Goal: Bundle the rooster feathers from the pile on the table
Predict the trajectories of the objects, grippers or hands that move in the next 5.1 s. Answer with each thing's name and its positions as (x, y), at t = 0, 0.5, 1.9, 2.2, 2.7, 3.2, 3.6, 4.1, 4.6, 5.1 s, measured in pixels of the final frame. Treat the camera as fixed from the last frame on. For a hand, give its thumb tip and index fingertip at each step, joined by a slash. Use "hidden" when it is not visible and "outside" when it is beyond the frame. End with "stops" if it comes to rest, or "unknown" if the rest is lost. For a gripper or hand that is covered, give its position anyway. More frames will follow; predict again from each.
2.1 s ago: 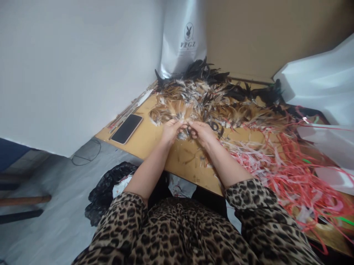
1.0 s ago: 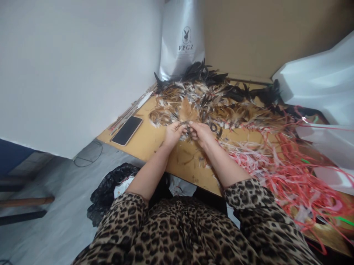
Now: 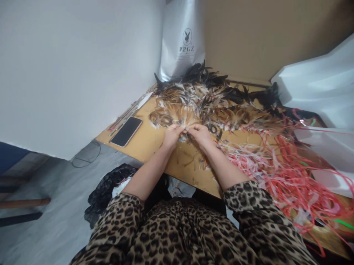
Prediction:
bunch of brown rooster feathers: (185, 119) (186, 119) (192, 118) (193, 117) (186, 117) (184, 119) (184, 118) (190, 118) (190, 118) (193, 117)
left hand: (185, 126)/(184, 129) (186, 126)/(184, 128) (191, 132)/(191, 135) (192, 133)/(192, 133) (187, 127)/(188, 129) (186, 127)/(189, 128) (188, 127)/(190, 129) (192, 132)/(192, 136) stops

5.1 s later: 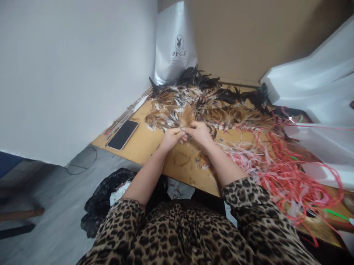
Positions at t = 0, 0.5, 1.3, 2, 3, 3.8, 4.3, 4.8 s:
bunch of brown rooster feathers: (187, 118) (160, 114) (170, 117) (173, 119) (180, 121) (181, 120) (176, 120) (177, 121)
left hand: (186, 132)/(186, 136) (164, 121)/(165, 121) (174, 125)/(175, 126) (177, 127)/(179, 129) (182, 131)/(182, 134) (183, 132)/(183, 134) (178, 129)/(179, 129) (180, 130)/(181, 131)
right hand: (182, 128)/(185, 131) (182, 135)/(181, 137) (184, 131)/(187, 132) (188, 135)/(188, 134) (182, 129)/(186, 131) (182, 128)/(187, 132) (181, 131)/(181, 126) (180, 132)/(182, 130)

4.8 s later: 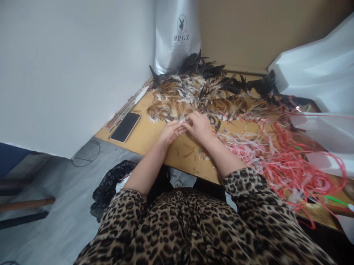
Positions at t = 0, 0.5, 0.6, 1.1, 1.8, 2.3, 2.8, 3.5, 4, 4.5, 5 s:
bunch of brown rooster feathers: (180, 112) (182, 110) (181, 110) (182, 111) (186, 112) (203, 103) (197, 108) (203, 112) (202, 115) (221, 128) (206, 110)
left hand: (184, 121)/(185, 122) (187, 122)/(187, 126) (187, 122)/(186, 126) (185, 121)/(186, 123) (186, 121)/(187, 123) (202, 117)/(204, 117) (196, 120)/(198, 120) (204, 125)/(202, 128) (203, 126)/(200, 131) (210, 134)/(207, 138) (201, 120)/(201, 124)
right hand: (184, 123)/(186, 121) (186, 119)/(189, 123) (186, 120)/(189, 123) (219, 129)/(218, 130) (220, 114)/(221, 116) (221, 107)/(222, 108) (210, 116)/(211, 114) (212, 119)/(210, 121) (209, 124)/(208, 127) (207, 126)/(208, 128) (201, 123)/(202, 125)

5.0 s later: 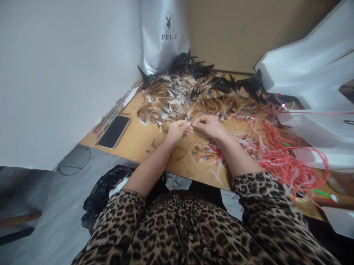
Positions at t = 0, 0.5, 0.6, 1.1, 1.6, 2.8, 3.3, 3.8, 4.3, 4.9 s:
bunch of brown rooster feathers: (196, 112) (194, 113) (193, 112) (202, 133) (203, 115) stops
left hand: (192, 122)/(192, 125) (192, 123)/(191, 127) (191, 122)/(191, 127) (195, 136)/(193, 140) (194, 126)/(194, 129) (193, 127)/(193, 129) (195, 130)/(196, 131) (194, 131)/(192, 133) (192, 126)/(192, 123) (194, 127)/(193, 126)
right hand: (193, 125)/(193, 126) (193, 125)/(193, 128) (192, 125)/(192, 128) (194, 129)/(196, 131) (196, 125)/(198, 130) (194, 125)/(196, 126) (196, 126)/(201, 129) (196, 128)/(204, 132) (199, 126)/(206, 128) (198, 128)/(203, 130)

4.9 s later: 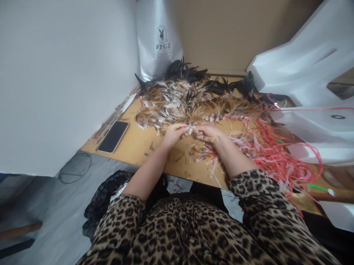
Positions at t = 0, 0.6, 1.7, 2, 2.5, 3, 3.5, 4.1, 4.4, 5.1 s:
bunch of brown rooster feathers: (195, 117) (196, 119) (185, 144) (183, 146) (185, 144) (184, 134) (183, 137) (184, 135) (183, 139) (190, 143)
left hand: (188, 128)/(189, 127) (191, 133)/(193, 134) (192, 138)/(189, 136) (191, 138)/(189, 136) (191, 141)/(191, 139) (191, 139)/(189, 138) (191, 138)/(188, 137) (190, 140)/(188, 137) (187, 139)/(187, 137) (186, 138)/(190, 137)
right hand: (192, 129)/(197, 131) (192, 134)/(198, 134) (193, 138)/(193, 135) (193, 139)/(191, 135) (192, 137)/(190, 133) (193, 137)/(191, 136) (193, 138)/(192, 140) stops

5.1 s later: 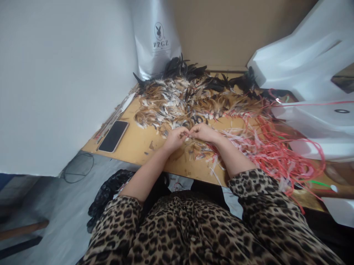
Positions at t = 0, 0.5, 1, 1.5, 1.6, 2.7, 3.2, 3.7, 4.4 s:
bunch of brown rooster feathers: (189, 141) (189, 141) (190, 141) (190, 140) (190, 140) (187, 132) (187, 132) (187, 130) (187, 125)
right hand: (190, 136)/(190, 138) (191, 136)/(190, 137) (191, 137)/(189, 136) (189, 134)/(189, 135) (189, 135)/(188, 136) (191, 134)/(189, 131) (188, 133)/(187, 133) (189, 133)/(188, 133) (191, 129)/(191, 128)

